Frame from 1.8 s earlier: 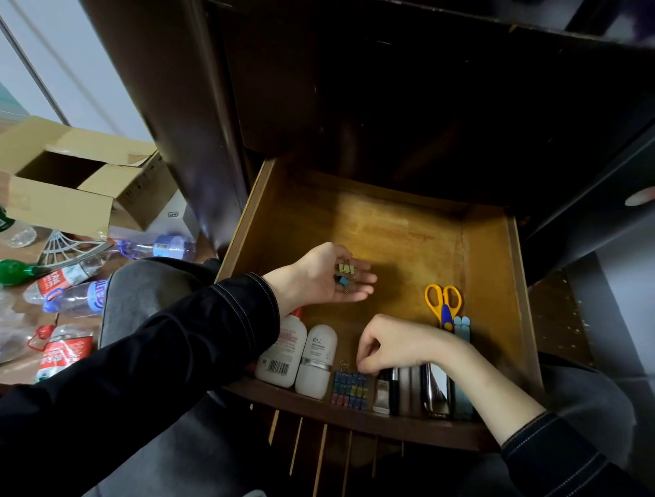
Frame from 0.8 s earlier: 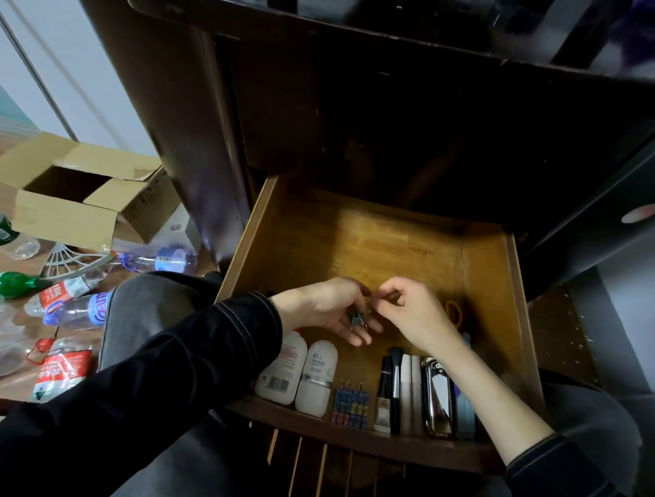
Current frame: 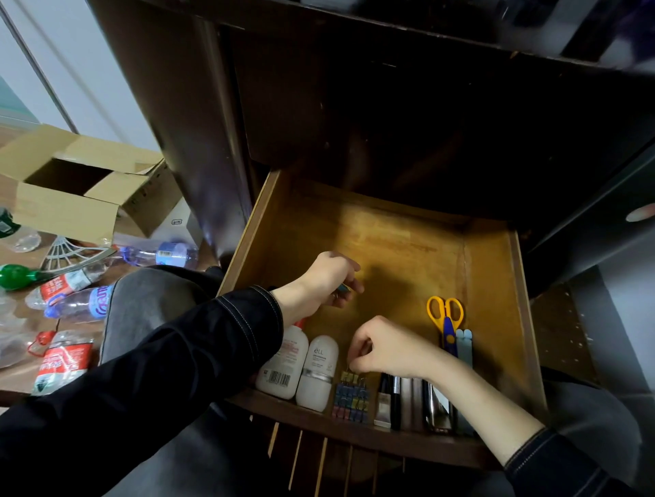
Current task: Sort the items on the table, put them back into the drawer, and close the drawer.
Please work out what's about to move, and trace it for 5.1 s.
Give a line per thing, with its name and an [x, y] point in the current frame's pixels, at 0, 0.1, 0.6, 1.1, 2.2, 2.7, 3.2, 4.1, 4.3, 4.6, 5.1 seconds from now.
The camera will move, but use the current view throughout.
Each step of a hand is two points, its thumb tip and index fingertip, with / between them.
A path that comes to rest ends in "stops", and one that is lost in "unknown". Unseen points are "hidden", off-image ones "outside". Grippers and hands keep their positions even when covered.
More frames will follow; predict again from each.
small teal binder clip: [342, 291] [342, 290] [340, 290] [346, 295] [368, 291] [373, 339] [366, 381] stops
left hand: [344, 280]/[355, 270] [344, 280]/[355, 271] [350, 279]/[358, 275] [363, 292]/[365, 288] [369, 304]/[376, 309] [352, 328]/[345, 331] [347, 364]/[339, 365] [347, 367]/[340, 370] [347, 368]/[340, 370] [338, 357]/[338, 364] [368, 257]/[361, 278]
right hand: [348, 366]/[349, 365] [347, 367]/[348, 367] [349, 349]/[356, 363] [358, 304]/[359, 293] [375, 291]/[371, 278] [371, 328]/[374, 334] [366, 370]/[370, 372] [365, 375]/[366, 376] [365, 377]/[368, 378] [366, 368]/[385, 368] [393, 284]/[391, 296]

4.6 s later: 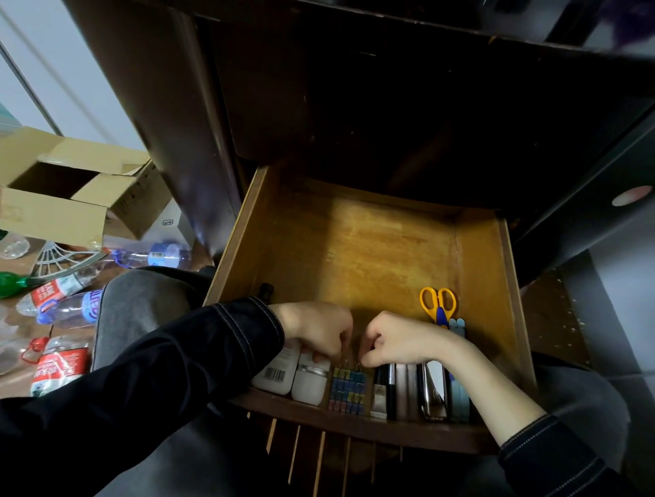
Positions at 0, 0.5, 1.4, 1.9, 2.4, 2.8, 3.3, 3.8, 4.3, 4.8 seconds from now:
large pink binder clip: hidden outside outside outside outside [273, 125] [336, 303] [334, 308] [327, 292] [326, 292]
small pink binder clip: hidden outside outside outside outside [417, 110] [375, 279] [365, 292] [367, 305] [352, 365]
left hand: [333, 351]/[333, 358] [358, 251]/[352, 272] outside outside outside [320, 42]/[298, 121] [370, 285]/[363, 291] [366, 288]/[356, 297] [347, 277]/[341, 279] [343, 277]/[339, 280]
right hand: [361, 361]/[380, 360] [384, 277]/[382, 288] outside outside outside [417, 68]/[403, 72] [381, 272]/[377, 259] [379, 270]/[376, 271] [371, 296]/[372, 302] [351, 353]/[354, 357]

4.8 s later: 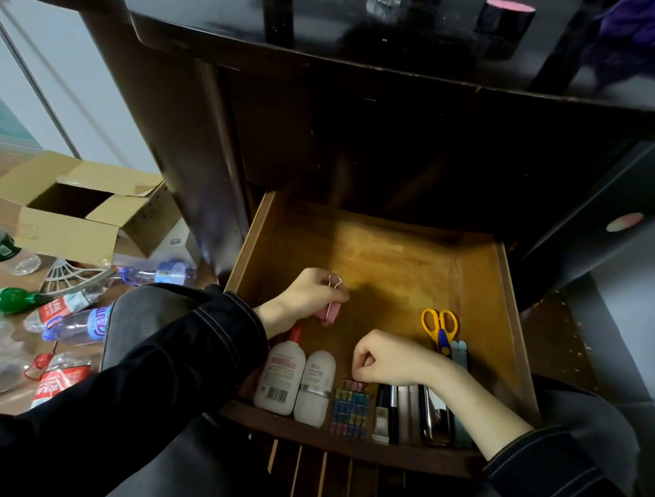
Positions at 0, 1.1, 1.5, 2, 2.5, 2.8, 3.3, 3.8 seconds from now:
large pink binder clip: [329, 312] [355, 332] [365, 331] [359, 355] [356, 365] [355, 371] stops
left hand: [345, 298]/[342, 300] [348, 327]/[368, 297] [332, 309]/[346, 298] [322, 323]/[338, 311] [324, 322]/[337, 311] [324, 324]/[338, 312] [325, 323]/[337, 311] [347, 276]/[351, 269]
right hand: [354, 373]/[356, 378] [364, 304]/[361, 307] [367, 303]/[366, 310] [358, 326]/[358, 333] [355, 336]/[357, 343] [355, 340]/[356, 348] [352, 344]/[357, 353] [384, 279]/[384, 289]

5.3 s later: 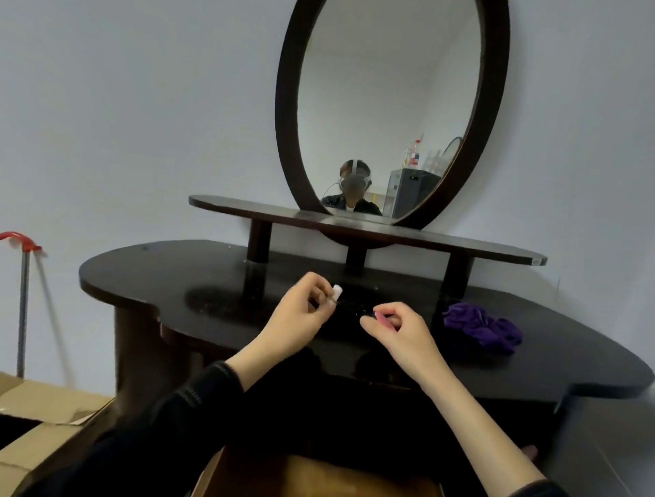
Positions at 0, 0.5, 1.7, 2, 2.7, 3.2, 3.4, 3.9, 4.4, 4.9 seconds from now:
small clear bottle with white cap: [333, 296] outside outside outside outside stops
round black jar with pink top: [386, 323] outside outside outside outside outside outside outside outside outside
left hand: [332, 303]/[328, 300] outside outside outside outside outside outside outside stops
right hand: [360, 318]/[370, 310] outside outside outside outside outside outside outside outside outside

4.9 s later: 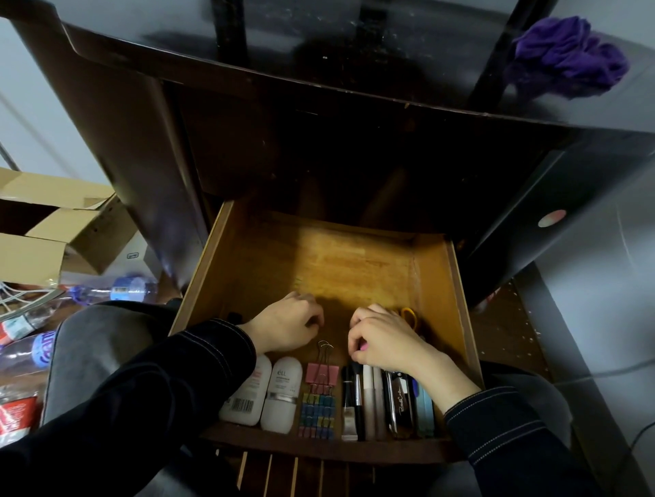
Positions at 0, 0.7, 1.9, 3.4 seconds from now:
wooden drawer: [332, 325] [332, 325] [328, 339] [337, 264]
round black jar with pink top: [365, 346] hidden [376, 357] [376, 357]
left hand: [316, 323]/[323, 323] [315, 322]/[320, 322] [273, 422]/[259, 404] [292, 290]/[206, 271]
right hand: [349, 352]/[351, 356] [345, 357]/[347, 353] [361, 429]/[369, 410] [370, 305]/[450, 304]

